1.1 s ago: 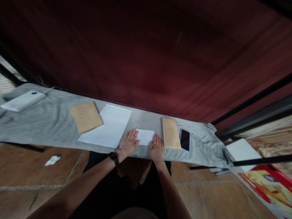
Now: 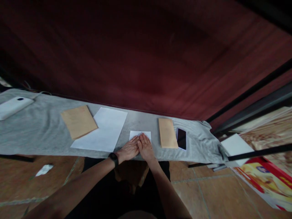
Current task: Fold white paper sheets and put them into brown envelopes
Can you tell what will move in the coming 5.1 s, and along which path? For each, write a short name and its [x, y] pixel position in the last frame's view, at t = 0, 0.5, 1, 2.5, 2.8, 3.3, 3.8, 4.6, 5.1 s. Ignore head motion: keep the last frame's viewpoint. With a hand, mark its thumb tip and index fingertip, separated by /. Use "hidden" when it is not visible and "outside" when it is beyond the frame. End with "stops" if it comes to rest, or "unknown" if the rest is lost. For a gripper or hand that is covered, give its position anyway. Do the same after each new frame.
left hand: [140, 148]/[145, 142] [135, 142]/[136, 134] [142, 143]/[144, 135] [149, 142]/[151, 135] [147, 142]/[150, 135] [140, 143]/[142, 135] [137, 145]/[139, 137] [139, 141]/[139, 134] [134, 136]/[136, 135]
right hand: [140, 143]/[140, 136] [143, 140]/[146, 133] [146, 141]/[149, 134] [146, 154]/[149, 145] [146, 154]/[149, 145] [146, 154]/[149, 145] [147, 154]/[148, 146] [152, 138]/[150, 137] [139, 145]/[136, 141]

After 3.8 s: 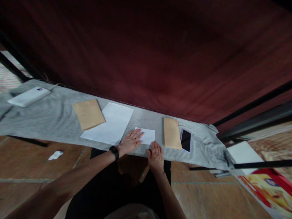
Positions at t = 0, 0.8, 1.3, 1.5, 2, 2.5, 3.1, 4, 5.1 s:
left hand: [141, 141]/[144, 134] [143, 137]/[143, 130] [139, 132]/[141, 132] [136, 131]/[138, 128] [134, 134]/[135, 127] [145, 141]/[145, 133] [139, 142]/[139, 132] [138, 142]/[138, 132] [137, 132]/[134, 125]
right hand: [150, 151]/[152, 143] [156, 136]/[154, 135] [144, 142]/[141, 137] [144, 140]/[143, 134] [144, 140]/[147, 132] [148, 141]/[149, 133] [149, 142]/[151, 135] [142, 146]/[144, 138] [144, 144]/[146, 136]

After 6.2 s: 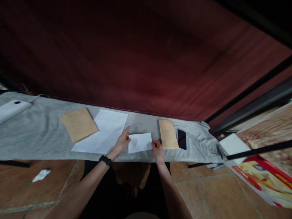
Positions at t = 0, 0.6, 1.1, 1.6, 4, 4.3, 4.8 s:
brown envelope: [79, 124] [79, 124] [79, 124] [79, 124] hidden [109, 136] [116, 144]
left hand: [130, 139]/[130, 127] [145, 147]/[147, 139] [143, 148]/[143, 139] [136, 148]/[135, 138] unknown
right hand: [152, 143]/[151, 142] [152, 145]/[150, 144] [152, 145]/[150, 144] [152, 145]/[150, 144] [140, 149]/[141, 142] [130, 147]/[129, 143] [134, 149]/[132, 147]

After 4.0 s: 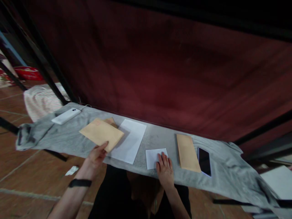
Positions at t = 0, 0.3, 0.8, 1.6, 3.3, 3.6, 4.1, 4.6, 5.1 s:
brown envelope: hidden [132, 144] [137, 154] [145, 166] [154, 190] [153, 195] [149, 184] [133, 162] [131, 160]
right hand: [158, 163]/[159, 155] [150, 159]/[148, 155] [153, 161]/[151, 159] [163, 171]/[160, 169] [146, 188]/[142, 177] [137, 190]/[139, 175] unknown

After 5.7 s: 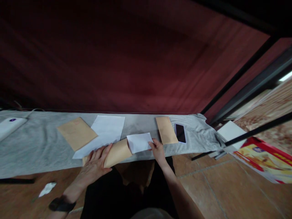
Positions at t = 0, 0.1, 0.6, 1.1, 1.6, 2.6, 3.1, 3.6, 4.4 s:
brown envelope: [109, 155] [109, 155] [116, 153] [121, 150] [123, 150] [134, 136] [139, 133] stops
left hand: [108, 165]/[110, 145] [107, 165]/[110, 145] [114, 163]/[117, 143] [120, 160]/[124, 141] [122, 159]/[127, 140] [132, 149]/[130, 147] [140, 145]/[138, 142] [135, 139]/[134, 132] [146, 131]/[148, 126]
right hand: [149, 142]/[149, 143] [149, 143]/[149, 144] [143, 145]/[142, 147] [143, 145]/[141, 149] [141, 147]/[139, 149] [148, 144]/[150, 144] [150, 145]/[150, 143] [147, 146]/[144, 141] [147, 146]/[143, 140]

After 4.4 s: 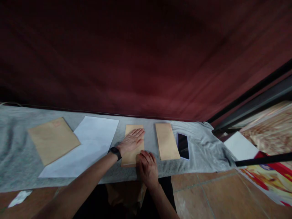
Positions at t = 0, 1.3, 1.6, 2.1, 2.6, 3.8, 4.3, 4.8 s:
left hand: [142, 141]/[145, 134] [130, 166]/[134, 162] [128, 164]/[133, 161] [125, 162]/[124, 154] [127, 161]/[122, 159] [126, 161]/[127, 153] [129, 159]/[130, 154] [143, 135]/[145, 128]
right hand: [142, 163]/[138, 156] [142, 164]/[140, 158] [129, 175]/[129, 163] [139, 173]/[139, 161] [138, 170]/[138, 161] [138, 166]/[134, 168] [137, 175]/[134, 164] [138, 174]/[134, 164]

